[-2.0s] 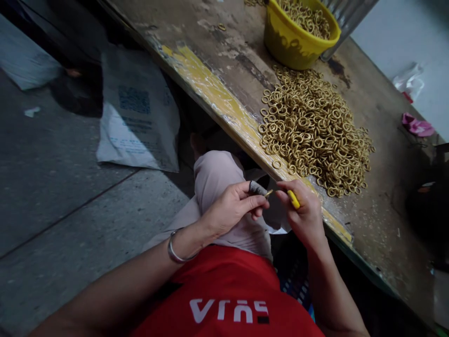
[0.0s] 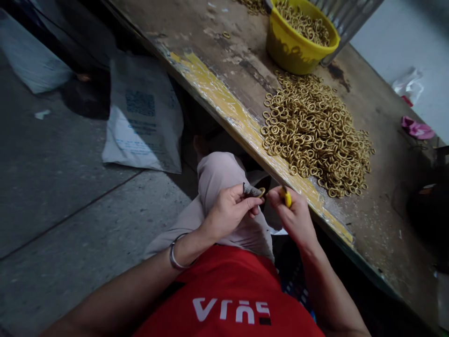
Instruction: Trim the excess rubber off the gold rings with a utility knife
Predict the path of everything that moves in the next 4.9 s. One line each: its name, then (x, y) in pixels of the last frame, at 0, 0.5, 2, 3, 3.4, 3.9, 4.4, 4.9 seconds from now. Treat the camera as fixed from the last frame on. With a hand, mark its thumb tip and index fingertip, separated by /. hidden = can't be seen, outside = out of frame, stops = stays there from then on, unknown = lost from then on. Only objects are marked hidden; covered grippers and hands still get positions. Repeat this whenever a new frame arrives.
yellow utility knife: (288, 198) (275, 208) (288, 193) (277, 156) (292, 161) (281, 193) (274, 208) (275, 205)
gold ring: hidden hidden (264, 191) (276, 217) hidden hidden hidden hidden
gold ring: hidden hidden hidden hidden (275, 160) (265, 200) (266, 196) (267, 194)
left hand: (263, 199)/(260, 202) (266, 206)/(261, 210) (268, 196)/(262, 200) (272, 224)/(269, 223) (261, 194)/(260, 192) (258, 203)/(260, 207) (265, 205)/(260, 206) (264, 207)/(258, 213)
right hand: (270, 194)/(270, 205) (276, 201)/(274, 204) (268, 191)/(262, 192) (278, 159)/(275, 157) (275, 161)/(277, 170) (267, 192)/(271, 200) (277, 208)/(271, 206) (285, 196)/(282, 198)

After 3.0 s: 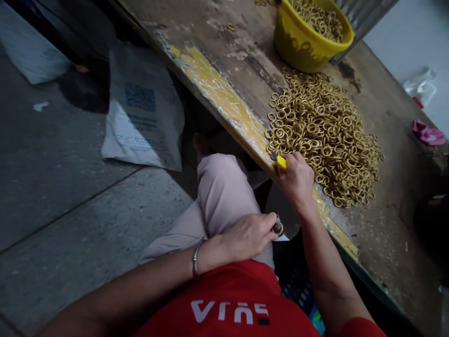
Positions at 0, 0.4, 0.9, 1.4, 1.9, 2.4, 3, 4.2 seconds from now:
yellow utility knife: (282, 162) (298, 170) (286, 207) (277, 219) (278, 215) (298, 181) (301, 205) (298, 178)
gold ring: hidden (280, 168) (269, 213) (270, 208) (272, 206) hidden hidden hidden
gold ring: hidden hidden hidden hidden hidden hidden (279, 201) (281, 221)
left hand: (274, 235)/(271, 234) (264, 204)/(263, 202) (262, 216)/(263, 219) (268, 218)/(263, 218) (268, 221)/(261, 227) (275, 231)/(274, 229) (283, 207)/(278, 207) (276, 226)/(273, 228)
right hand: (283, 165)/(280, 163) (281, 170)/(282, 178) (271, 205)/(275, 212) (281, 219)/(274, 216) (289, 206)/(286, 207) (299, 184)/(297, 184) (282, 198)/(278, 205) (300, 180)/(297, 180)

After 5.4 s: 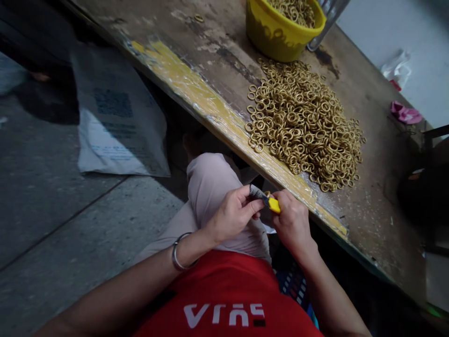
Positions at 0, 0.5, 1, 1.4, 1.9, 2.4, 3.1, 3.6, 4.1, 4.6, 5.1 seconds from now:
yellow utility knife: (274, 205) (298, 164) (311, 166) (285, 192) (276, 206) (302, 174) (291, 193) (277, 211) (274, 208) (292, 168) (301, 191)
gold ring: (267, 195) (270, 210) hidden hidden hidden hidden hidden hidden hidden hidden hidden
gold ring: hidden hidden hidden (268, 198) (268, 197) (271, 212) hidden hidden hidden hidden hidden
gold ring: hidden hidden hidden hidden hidden hidden (266, 197) (265, 201) (267, 198) (271, 206) hidden
left hand: (266, 201)/(261, 205) (267, 216)/(262, 217) (263, 198)/(262, 197) (261, 202)/(261, 206) (268, 205)/(265, 206) (271, 219)/(261, 223) (269, 198)/(263, 200) (266, 206)/(261, 210) (263, 211)/(261, 216) (268, 221)/(264, 220) (267, 202)/(262, 200)
right hand: (276, 202)/(269, 202) (292, 164)/(293, 166) (291, 165)/(296, 176) (270, 191)/(274, 198) (278, 210)/(271, 209) (299, 174)/(297, 173) (269, 197)/(275, 206) (277, 211)/(267, 207) (279, 200)/(275, 201) (298, 173)/(293, 171) (278, 188)/(274, 193)

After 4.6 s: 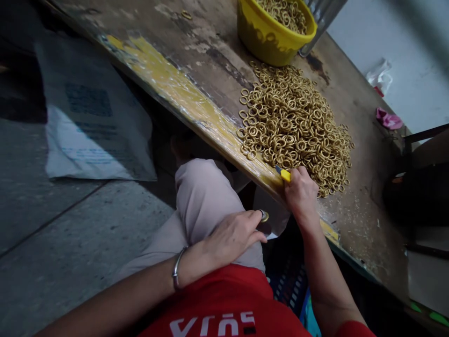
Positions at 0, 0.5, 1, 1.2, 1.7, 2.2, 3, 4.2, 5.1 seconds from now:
yellow utility knife: (286, 175) (295, 202) (278, 226) (270, 226) (303, 195) (311, 188) (271, 218) (307, 193) (276, 220)
gold ring: hidden (265, 204) (262, 216) (263, 217) (268, 235) hidden hidden hidden hidden
gold ring: hidden hidden hidden hidden hidden hidden hidden (283, 187) (270, 212)
left hand: (262, 232)/(258, 231) (261, 214)/(255, 211) (266, 227)/(259, 228) (265, 227)/(259, 228) (263, 236)/(257, 244) (265, 221)/(261, 219) (260, 213)/(257, 215) (267, 214)/(257, 214) (270, 222)/(264, 223)
right hand: (291, 180)/(286, 178) (272, 200)/(267, 204) (269, 219)/(262, 218) (272, 221)/(265, 219) (303, 201)/(296, 198) (297, 184)/(297, 190) (271, 216)/(266, 217) (291, 188)/(288, 194) (276, 214)/(269, 209)

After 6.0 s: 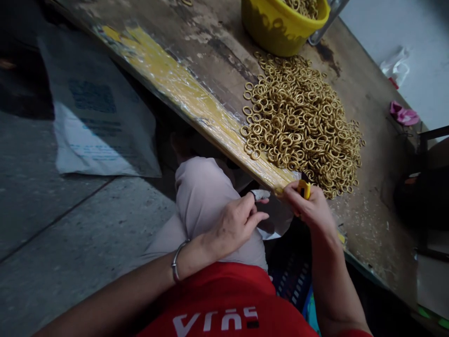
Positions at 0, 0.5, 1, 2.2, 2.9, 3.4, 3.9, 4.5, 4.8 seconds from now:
yellow utility knife: (306, 190) (281, 209) (274, 222) (313, 178) (276, 218) (274, 217) (292, 175) (297, 206) (285, 216)
gold ring: (280, 192) (265, 207) (267, 211) hidden hidden hidden hidden hidden hidden
gold ring: hidden hidden hidden (291, 176) (265, 209) (266, 210) (269, 226) hidden hidden
left hand: (264, 213)/(261, 212) (259, 211)/(262, 213) (264, 219)/(262, 221) (266, 211)/(261, 214) (267, 220)/(261, 218) (262, 221)/(257, 227) (268, 231)/(261, 230) (267, 210)/(261, 210) (269, 221)/(264, 222)
right hand: (284, 188)/(286, 197) (268, 199)/(273, 209) (273, 216)/(268, 218) (294, 175)/(292, 176) (274, 215)/(266, 211) (278, 210)/(272, 207) (302, 181)/(294, 175) (275, 206)/(271, 210) (275, 213)/(268, 213)

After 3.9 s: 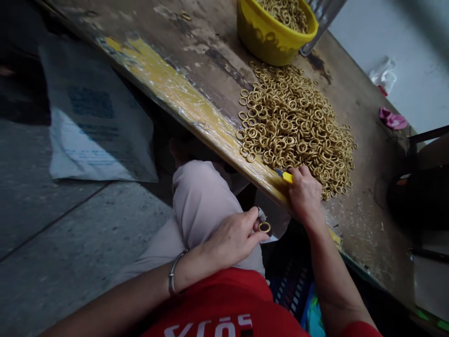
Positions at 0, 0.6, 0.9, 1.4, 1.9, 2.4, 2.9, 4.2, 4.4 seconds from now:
yellow utility knife: (287, 177) (290, 205) (280, 216) (271, 217) (286, 170) (297, 184) (305, 184) (308, 173) (299, 182)
gold ring: hidden hidden hidden hidden hidden (277, 180) (288, 175) (275, 161) (268, 174)
left hand: (264, 232)/(257, 231) (262, 209)/(257, 210) (264, 220)/(259, 222) (258, 226)/(256, 235) (265, 236)/(261, 229) (265, 189)/(262, 191) (281, 177)/(278, 180) (282, 166)/(277, 171) (275, 181)/(273, 185)
right hand: (297, 182)/(289, 177) (269, 206)/(266, 210) (270, 213)/(263, 213) (280, 210)/(271, 204) (282, 170)/(282, 174) (283, 175)/(287, 188) (294, 169)/(291, 182) (288, 166)/(282, 168) (279, 175)/(272, 178)

